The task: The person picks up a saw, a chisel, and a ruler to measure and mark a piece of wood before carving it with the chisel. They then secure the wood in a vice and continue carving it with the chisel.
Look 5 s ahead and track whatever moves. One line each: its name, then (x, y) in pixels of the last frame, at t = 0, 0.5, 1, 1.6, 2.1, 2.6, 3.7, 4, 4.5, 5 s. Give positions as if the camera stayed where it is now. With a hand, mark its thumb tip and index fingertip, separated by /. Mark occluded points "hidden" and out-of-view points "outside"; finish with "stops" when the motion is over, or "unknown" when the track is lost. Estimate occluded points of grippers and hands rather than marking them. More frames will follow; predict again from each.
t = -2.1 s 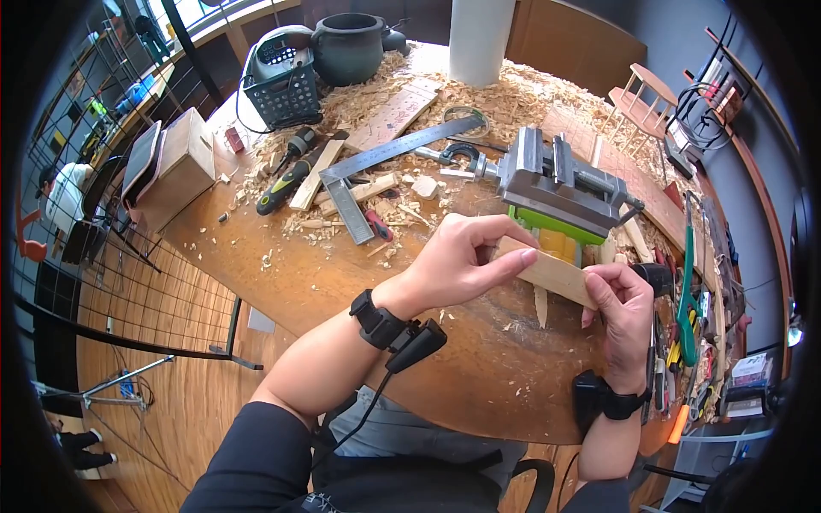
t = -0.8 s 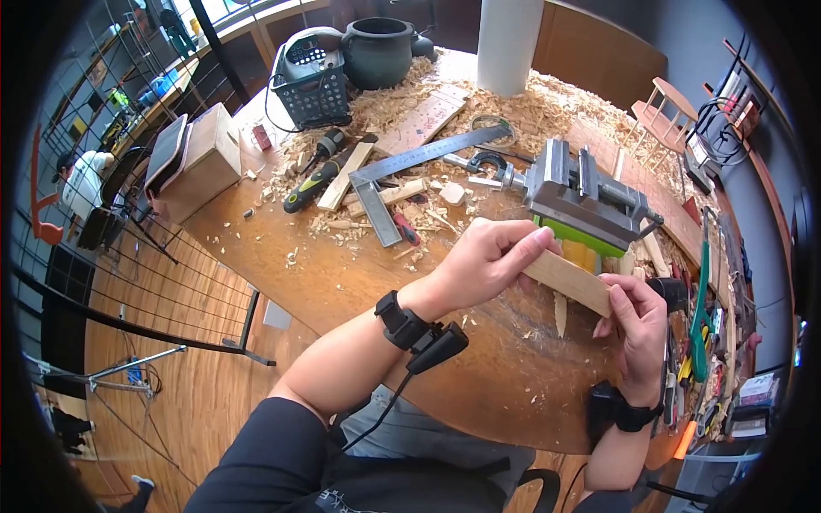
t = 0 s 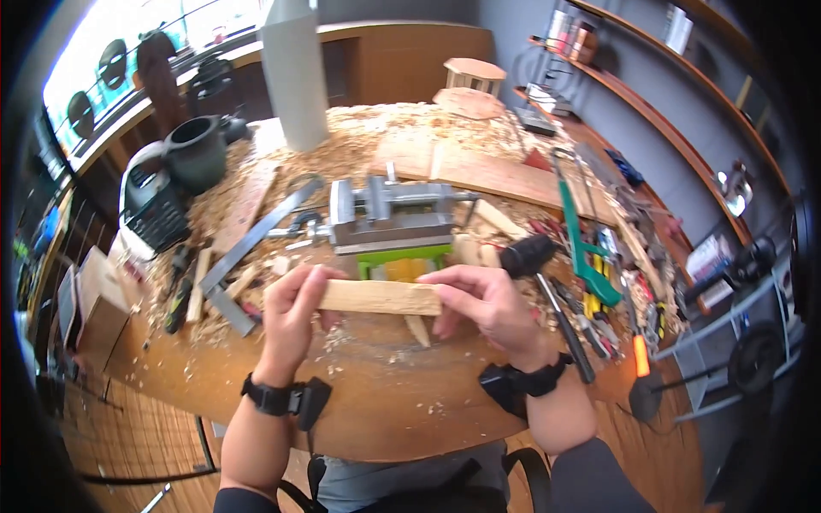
flat wooden strip: (380, 298) (389, 294) (398, 290) (390, 287) (391, 297) (388, 298) (368, 318) (374, 309) (386, 295) (384, 294)
left hand: (317, 268)/(341, 280) (322, 270)/(339, 280) (354, 311)/(335, 262) (344, 301)/(334, 264) (348, 308)/(337, 270) (349, 308)/(338, 272) (325, 305)/(303, 249) (330, 308)/(314, 257) (354, 308)/(336, 270) (355, 310)/(339, 274)
right hand: (440, 289)/(422, 283) (446, 280)/(430, 279) (463, 267)/(451, 275) (458, 272)/(450, 281) (446, 285)/(445, 291) (440, 289)/(441, 291) (415, 317)/(416, 327) (431, 299)/(415, 311) (464, 269)/(421, 280) (461, 268)/(420, 275)

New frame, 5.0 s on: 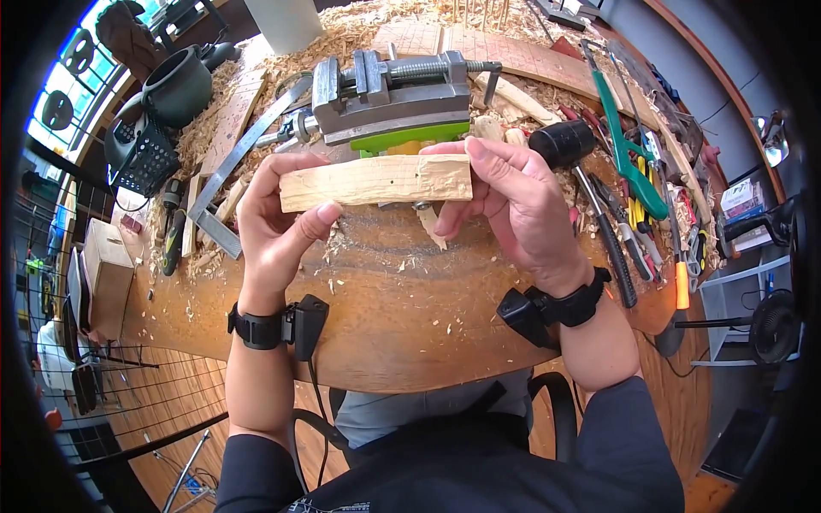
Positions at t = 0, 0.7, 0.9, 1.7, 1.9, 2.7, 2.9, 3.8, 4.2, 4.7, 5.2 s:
flat wooden strip: (376, 181) (412, 214) (405, 240) (429, 190) (472, 186) (434, 253) (433, 252) (421, 256) (406, 300) (382, 335) (420, 359)
left hand: (338, 206)/(318, 163) (401, 231)/(392, 197) (406, 231)/(402, 211) (344, 195)/(341, 204) (325, 191)/(338, 216) (420, 253)/(429, 250) (420, 250)/(431, 253) (421, 286)/(423, 250) (393, 358)/(384, 312) (354, 396)/(346, 358) (429, 407)/(399, 364)
right hand: (479, 140)/(425, 155) (456, 161)/(441, 162) (435, 187)/(424, 186) (496, 134)/(479, 130) (539, 105)/(523, 105) (440, 174)/(437, 182) (441, 171)/(437, 180) (433, 182)/(444, 171) (400, 259)/(405, 230) (395, 260)/(389, 272) (628, 268)/(631, 247)

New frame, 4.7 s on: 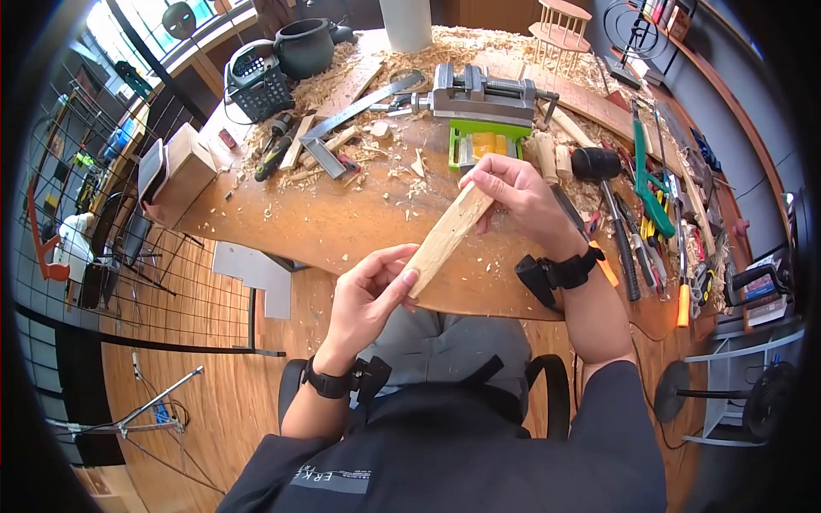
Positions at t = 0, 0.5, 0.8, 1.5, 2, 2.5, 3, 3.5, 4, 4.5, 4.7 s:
flat wooden strip: (448, 235) (463, 278) (479, 276) (480, 260) (479, 261) (481, 253) (488, 246) (493, 249) (496, 248) (422, 220) (416, 227)
chisel with orange handle: (585, 236) (585, 236) (585, 236) (608, 259) (510, 296) (498, 296) (520, 287) (525, 281) (595, 274) (623, 271) (605, 273)
left hand: (412, 275)/(414, 248) (459, 322)/(444, 283) (480, 330)/(467, 280) (490, 320)/(497, 295) (484, 316)/(489, 298) (487, 312)/(493, 294) (497, 310)/(512, 285) (479, 304)/(495, 289) (500, 270)/(532, 250) (418, 187)/(421, 168) (366, 197)/(397, 169)
right hand: (477, 173)/(467, 187) (623, 226)/(627, 216) (602, 283)/(620, 268) (619, 286)/(635, 277) (518, 337)/(541, 317) (505, 339)/(517, 319) (535, 322)/(545, 300) (542, 317)/(559, 296) (601, 318)/(625, 305) (639, 309)/(655, 295) (630, 307)/(645, 292)

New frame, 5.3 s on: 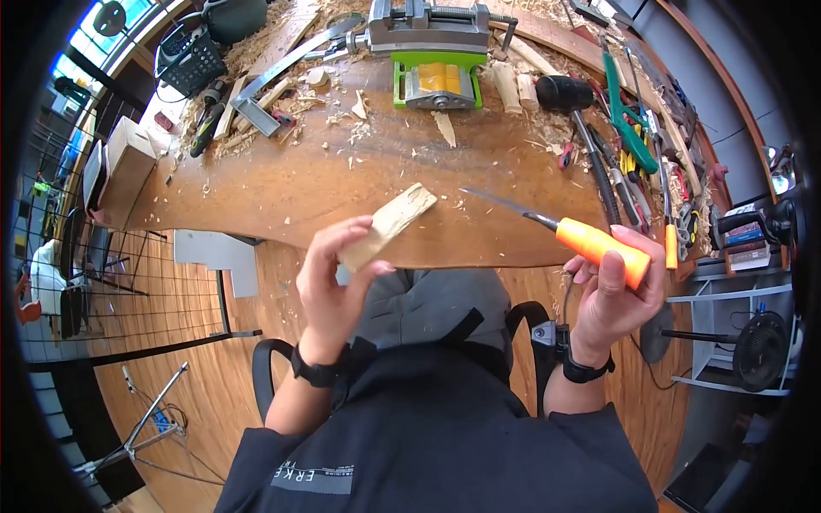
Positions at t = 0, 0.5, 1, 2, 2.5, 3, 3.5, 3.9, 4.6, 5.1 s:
flat wooden strip: (387, 224) (447, 226) (456, 217) (452, 208) (454, 206) (454, 207) (453, 207) (457, 210) stops
chisel with orange handle: (555, 227) (528, 240) (509, 258) (496, 257) (496, 256) (491, 251) (484, 240) (492, 254) (551, 207) (566, 249)
left hand: (391, 262)/(361, 230) (452, 293)/(461, 255) (476, 282)/(484, 262) (475, 273)/(482, 250) (476, 272)/(483, 250) (475, 273)/(482, 252) (471, 268)/(478, 255) (468, 275)/(471, 266) (467, 263)/(472, 256) (407, 184)/(435, 145)
right hand: (605, 255)/(619, 233) (542, 287)/(586, 260) (524, 297)/(548, 264) (501, 291)/(507, 247) (504, 295)/(511, 251) (500, 288)/(505, 243) (497, 275)/(498, 232) (499, 287)/(503, 244) (559, 239)/(570, 206) (573, 281)/(587, 245)

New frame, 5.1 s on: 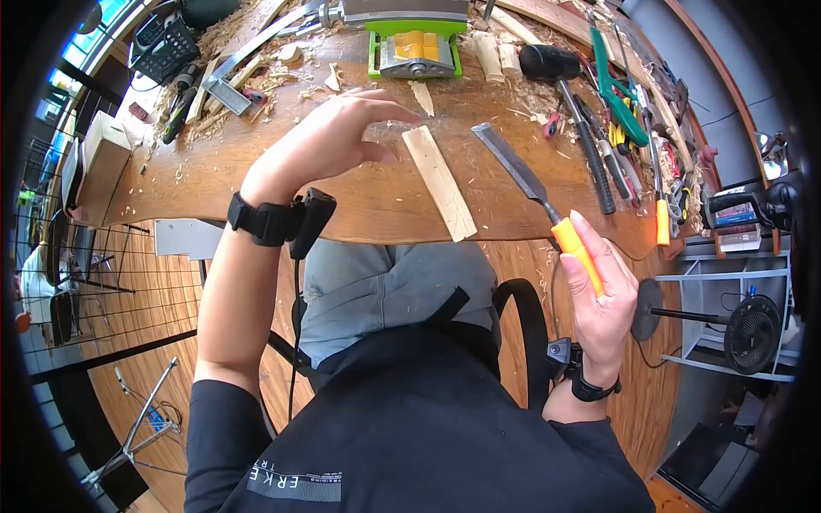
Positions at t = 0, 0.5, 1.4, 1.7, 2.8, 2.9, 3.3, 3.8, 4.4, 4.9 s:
flat wooden strip: (439, 182) (421, 135) (404, 141) (405, 146) (394, 150) (394, 149) (395, 143) (418, 152) (424, 148) (423, 147)
chisel with orange handle: (555, 219) (549, 218) (549, 195) (545, 198) (534, 230) (533, 230) (546, 213) (510, 204) (500, 192) (497, 165)
left hand: (382, 155)/(411, 113) (382, 166)/(388, 122) (374, 146)/(375, 128) (375, 146)/(371, 134) (349, 158)/(361, 127) (350, 159)/(364, 125) (356, 208)/(383, 128) (395, 214)/(418, 172) (404, 212)/(424, 189) (403, 212)/(428, 187)
right hand: (564, 254)/(578, 215) (558, 252)/(570, 210) (558, 224)/(568, 191) (554, 229)/(564, 195) (550, 261)/(552, 220) (550, 258)/(552, 217) (558, 242)/(566, 203) (524, 234)/(532, 195) (506, 227)/(516, 183) (506, 194)/(519, 161)

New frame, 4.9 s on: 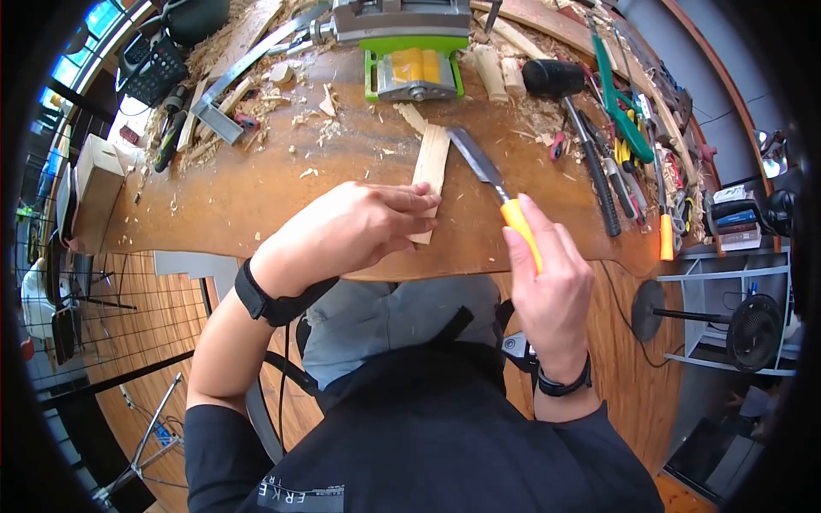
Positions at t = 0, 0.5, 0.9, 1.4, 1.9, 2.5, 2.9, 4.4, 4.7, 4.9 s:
flat wooden strip: (427, 181) (428, 181) (418, 154) (386, 104) (385, 41) (403, 24) outside (525, 73) (526, 75) (529, 82)
chisel with orange handle: (504, 199) (549, 142) (537, 151) hidden hidden hidden (580, 184) stops
metal try square ruler: (241, 65) (241, 65) (241, 65) (241, 65) (244, 63) (177, 68) (272, 54) (376, 85) stops
left hand: (409, 250)/(433, 224) (439, 222)/(421, 144) (391, 179)/(399, 123) (355, 123)/(363, 92) (212, 98)/(176, 108) (130, 129)/(126, 126) (160, 132)/(163, 115) (258, 85)/(271, 64) (260, 88)/(273, 68) (262, 89)/(276, 68)
right hand: (514, 233)/(527, 197) (556, 171)/(567, 145) (540, 184)/(557, 156) (480, 68)/(439, 89) (451, 38)/(439, 30) (468, 30)/(455, 20) (565, 22)/(556, 7) (607, 105)/(581, 79) (622, 110)/(584, 83) (624, 116)/(591, 90)

